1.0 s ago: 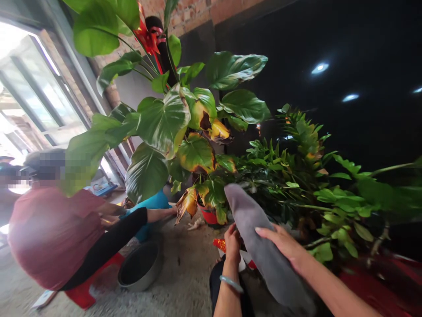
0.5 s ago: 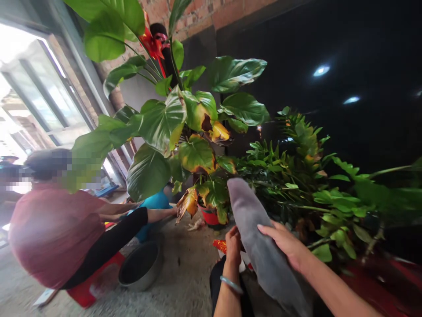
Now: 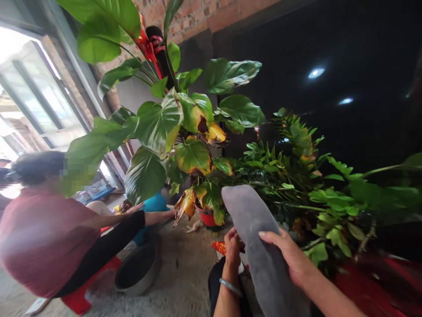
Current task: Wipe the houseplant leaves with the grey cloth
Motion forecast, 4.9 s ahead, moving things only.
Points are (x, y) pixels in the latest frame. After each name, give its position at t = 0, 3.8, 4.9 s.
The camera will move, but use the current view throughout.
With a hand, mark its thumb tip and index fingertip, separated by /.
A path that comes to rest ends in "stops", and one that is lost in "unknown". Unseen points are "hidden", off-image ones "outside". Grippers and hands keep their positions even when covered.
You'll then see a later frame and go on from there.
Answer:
grey cloth: (265, 251) (275, 271) (270, 282)
right hand: (260, 236)/(259, 233) (270, 251)/(268, 256) (267, 253)/(267, 257)

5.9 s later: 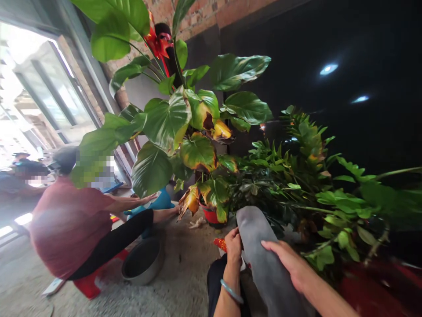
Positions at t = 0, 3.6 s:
grey cloth: (269, 262) (283, 275)
right hand: (259, 240)/(262, 243) (274, 251)/(277, 255)

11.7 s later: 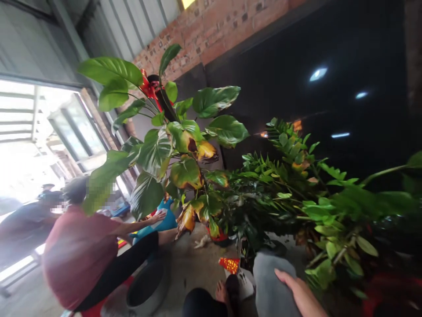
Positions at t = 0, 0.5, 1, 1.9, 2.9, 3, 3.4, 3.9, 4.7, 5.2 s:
grey cloth: (274, 285) (265, 273) (251, 273) (243, 225) (230, 224) (236, 244) (217, 231) (217, 249) (221, 245) (223, 242)
right hand: (274, 266)/(276, 269) (268, 271)/(260, 270) (285, 224)/(287, 218) (285, 236)/(278, 232) (291, 231)/(282, 233) (290, 231)/(281, 235) (289, 235)/(281, 235) stops

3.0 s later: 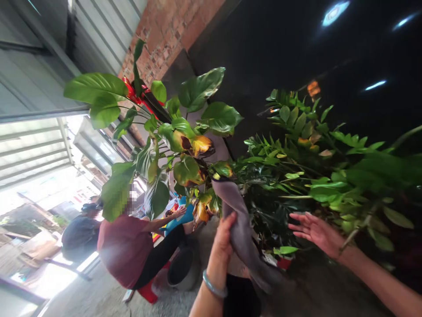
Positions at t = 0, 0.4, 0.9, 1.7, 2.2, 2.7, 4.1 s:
grey cloth: (242, 233) (222, 223) (226, 238) (229, 234) (231, 232) (251, 213) (274, 257)
left hand: (241, 215)/(240, 216) (217, 203)/(218, 206) (218, 217)/(222, 216) unknown

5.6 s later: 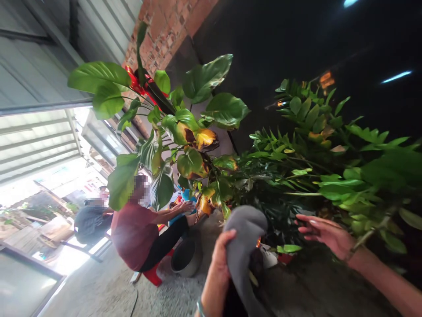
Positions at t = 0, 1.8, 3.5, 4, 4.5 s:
grey cloth: (244, 253) hidden (273, 206) (268, 213) (261, 236)
right hand: (306, 222)/(297, 219) (309, 219)/(299, 215) (317, 216)/(307, 217) (314, 217)/(305, 216) (312, 216)/(304, 217)

